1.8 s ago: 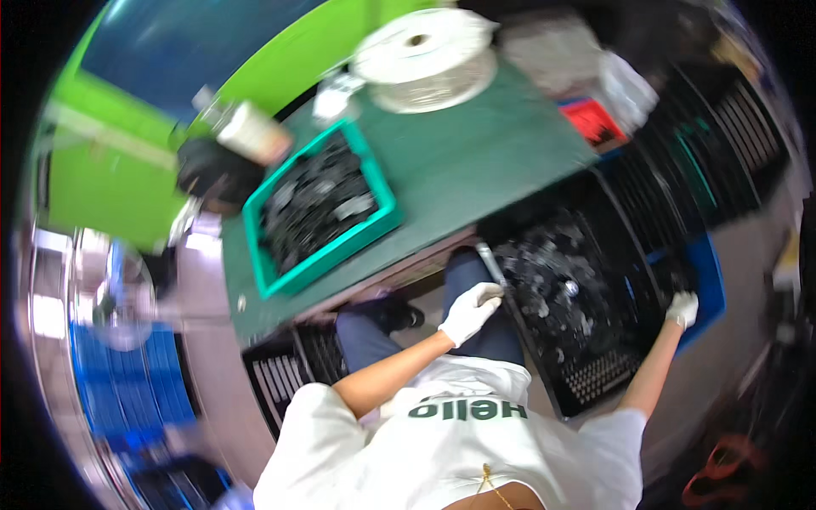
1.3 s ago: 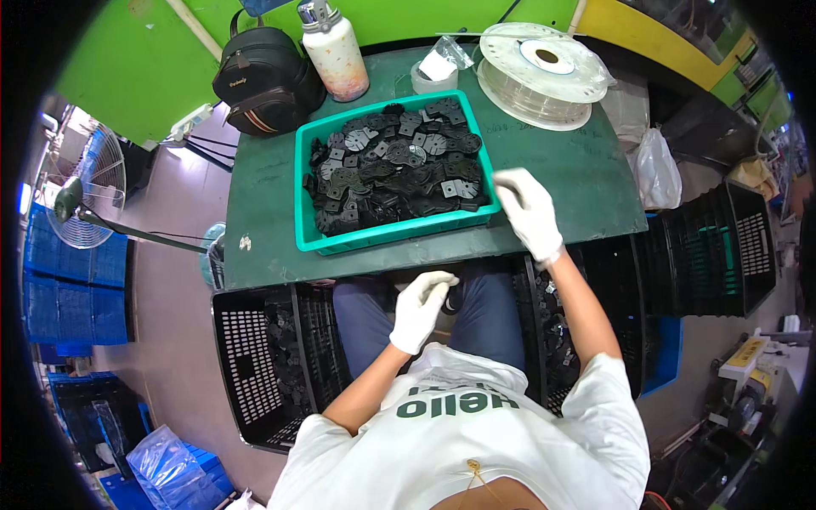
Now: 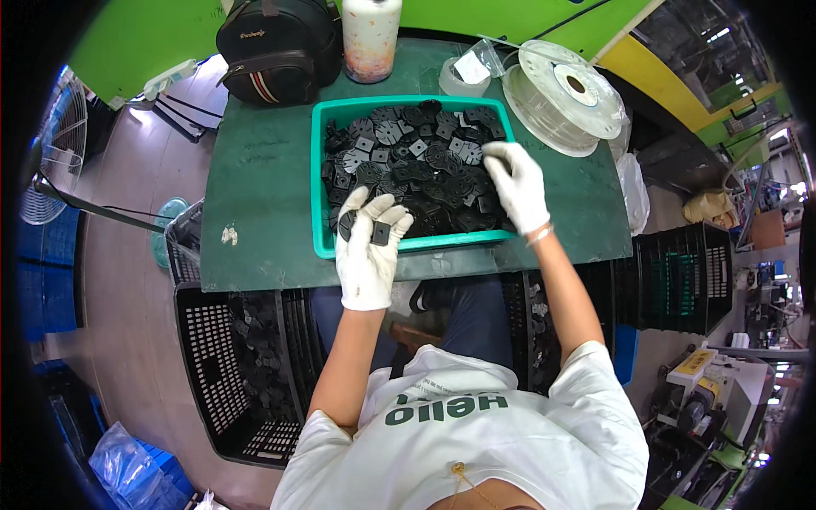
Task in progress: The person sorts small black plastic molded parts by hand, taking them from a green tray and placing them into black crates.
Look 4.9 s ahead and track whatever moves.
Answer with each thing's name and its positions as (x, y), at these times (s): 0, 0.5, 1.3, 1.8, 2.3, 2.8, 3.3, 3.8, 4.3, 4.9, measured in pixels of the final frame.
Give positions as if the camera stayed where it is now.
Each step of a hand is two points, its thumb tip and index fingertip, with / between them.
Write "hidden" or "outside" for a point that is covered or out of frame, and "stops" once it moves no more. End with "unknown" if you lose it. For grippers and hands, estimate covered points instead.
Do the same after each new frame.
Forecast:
bunch of black plastic parts: (363, 229) (375, 220) (375, 215) (372, 212) (374, 213) (370, 218) (380, 215) (376, 215) (373, 212) (366, 203)
left hand: (361, 212)/(364, 192) (353, 194)/(372, 180) (339, 193)/(367, 175) (327, 195)/(368, 173) (328, 197)/(369, 174) (334, 195)/(375, 173) (340, 202)/(373, 176) (337, 200)/(369, 180) (370, 200)/(359, 182) (371, 196)/(353, 181)
right hand: (489, 162)/(488, 153) (464, 153)/(458, 135) (438, 168)/(431, 151) (419, 193)/(421, 169) (419, 203)/(417, 182) (383, 232)/(364, 220) (360, 157)/(353, 143) (408, 144)/(411, 124) (399, 125)/(395, 110) (389, 216)/(381, 194)

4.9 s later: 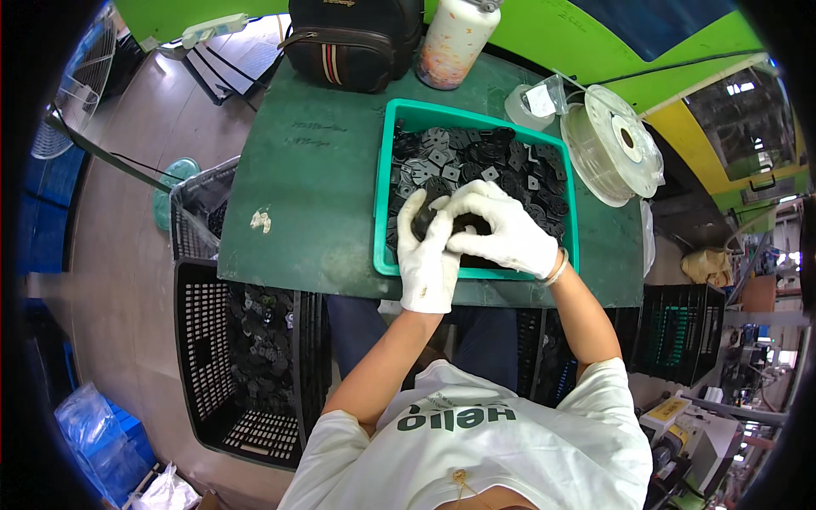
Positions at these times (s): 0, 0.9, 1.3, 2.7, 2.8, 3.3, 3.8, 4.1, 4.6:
bunch of black plastic parts: (433, 219) (446, 229) (445, 226) (453, 228) (454, 228) (452, 229) (557, 306) (568, 359) hidden
left hand: (441, 214)/(419, 192) (456, 222)/(436, 195) (456, 221)/(433, 195) (483, 236)/(446, 193) (482, 237)/(446, 193) (480, 236)/(445, 192) (557, 316)/(564, 290) (572, 370)/(568, 349) (562, 323)/(566, 318)
right hand: (458, 240)/(454, 214) (465, 159)/(459, 148) (479, 146)/(477, 128) (445, 154)/(449, 130) (443, 155)/(444, 129) (467, 153)/(475, 123) (565, 302)/(568, 276) (573, 363)/(564, 353) (572, 235)/(569, 222)

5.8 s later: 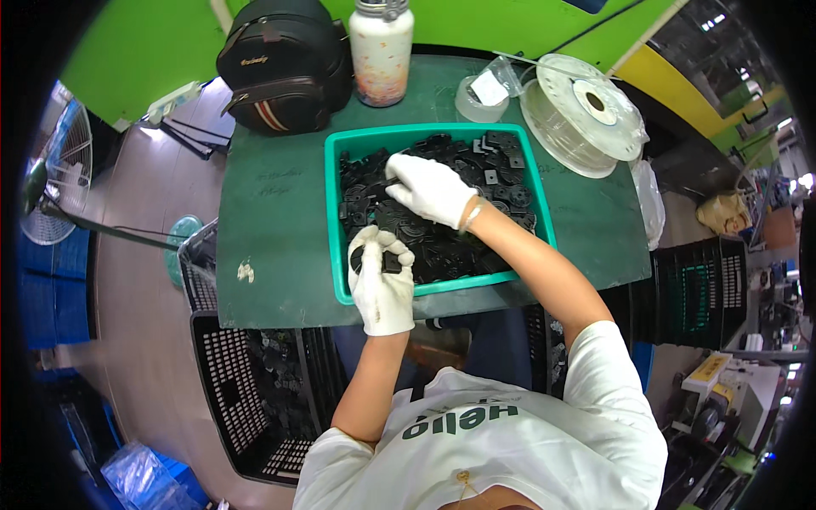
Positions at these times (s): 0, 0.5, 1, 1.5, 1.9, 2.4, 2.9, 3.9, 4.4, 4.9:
bunch of black plastic parts: (375, 260) (377, 259) (377, 259) (379, 258) (377, 257) (415, 245) (429, 235) (425, 236) (430, 237) (438, 231)
flat black plastic part: hidden (566, 167) (562, 190) (558, 212) stops
left hand: (372, 240)/(370, 229) (379, 239)/(374, 228) (379, 239)/(373, 228) (382, 238)/(376, 228) (376, 233)/(378, 222) (402, 208)/(424, 209) (429, 227)/(428, 202) (407, 211)/(413, 199) (406, 212)/(426, 200) (407, 207)/(433, 197)
right hand: (393, 194)/(393, 179) (560, 167)/(556, 164) (526, 162)/(541, 156) (541, 162)/(539, 162) (496, 143)/(509, 134) (474, 157)/(477, 153) (520, 171)/(505, 151) (449, 261)/(446, 242) (475, 150)/(495, 144) (481, 188)/(479, 178)

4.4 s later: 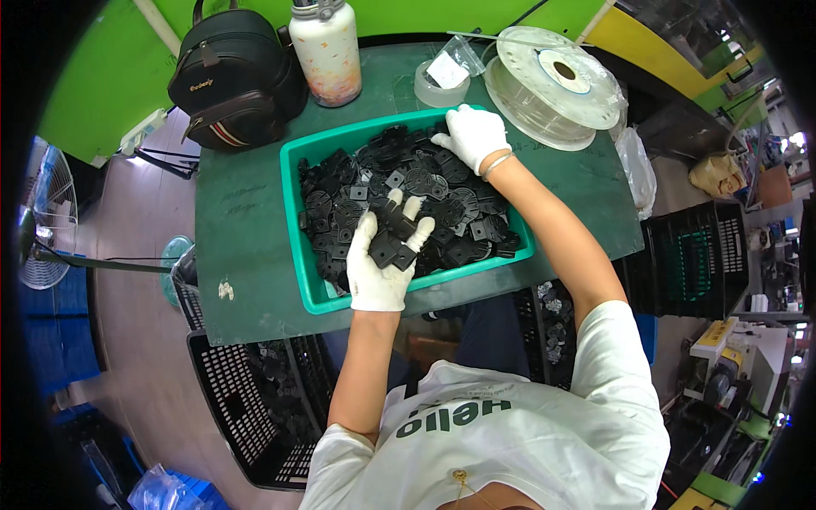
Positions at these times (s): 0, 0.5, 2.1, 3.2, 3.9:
bunch of black plastic parts: (394, 236) (400, 229) (424, 255) (262, 381) (260, 384)
left hand: (365, 213)/(386, 198) (366, 208)/(392, 194) (447, 260)/(385, 204) (246, 372)/(253, 374) (260, 383)/(253, 381)
right hand: (436, 138)/(457, 128) (439, 178)/(436, 168) (442, 248)/(436, 217) (634, 348)/(641, 350) (497, 193)/(492, 177)

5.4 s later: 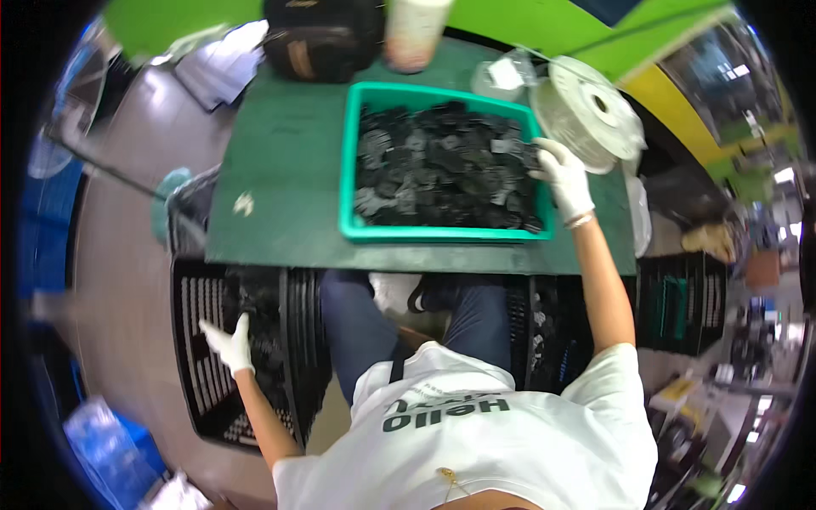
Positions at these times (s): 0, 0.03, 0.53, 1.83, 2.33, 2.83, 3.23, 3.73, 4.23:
stack of black plastic parts: hidden hidden hidden (450, 192) (446, 192) (443, 192) (436, 187) (431, 182) (422, 184)
black molded plastic piece: hidden hidden hidden (530, 133) (530, 116) (586, 197) (593, 225) (619, 241) hidden
left hand: (240, 309)/(203, 310) (240, 310)/(200, 312) (479, 241)/(510, 199) (443, 162)/(464, 163) (438, 162)/(459, 163) (434, 161)/(456, 163) (426, 155)/(451, 157) (423, 150)/(448, 153) (418, 156)/(444, 151)
right hand: (548, 154)/(542, 144) (547, 154)/(539, 145) (504, 217)/(489, 212) (536, 131)/(532, 125) (537, 120)/(532, 112) (592, 200)/(594, 192) (598, 228)/(595, 224) (618, 242)/(619, 237) (595, 356)/(594, 357)

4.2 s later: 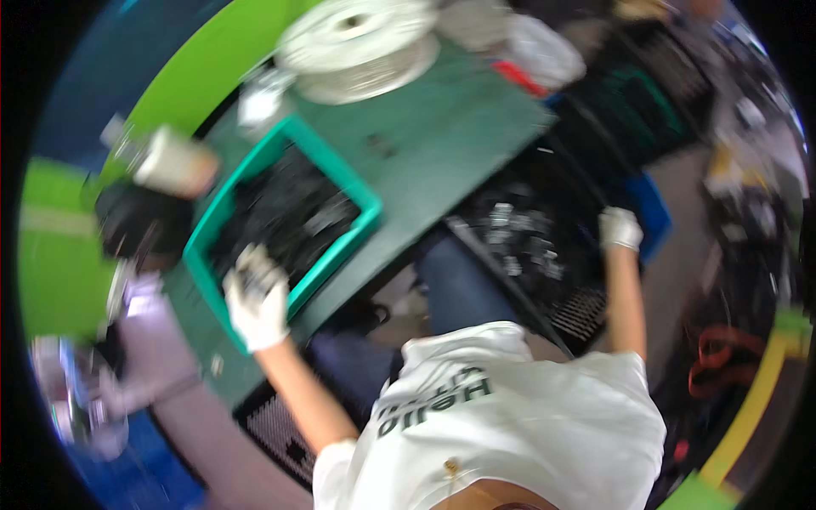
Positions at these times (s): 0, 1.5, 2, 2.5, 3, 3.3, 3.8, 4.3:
flat black plastic part: (381, 145) (416, 121) (298, 271) hidden hidden hidden hidden hidden
stack of black plastic parts: (256, 280) (273, 260) (285, 277) (335, 292) (377, 287) (494, 231) hidden hidden
left hand: (232, 272)/(249, 242) (233, 263)/(271, 226) (264, 302)/(275, 252) (347, 285)/(313, 253) (398, 279)/(376, 256) (411, 278)/(377, 243) (270, 264)/(258, 250) (285, 258)/(273, 243)
right hand: (606, 218)/(608, 219) (416, 130)/(430, 120) (309, 291)/(305, 264) (342, 298)/(335, 274) (384, 290)/(380, 266) (487, 243)/(500, 228) (459, 184)/(457, 176) (333, 162)/(331, 142)

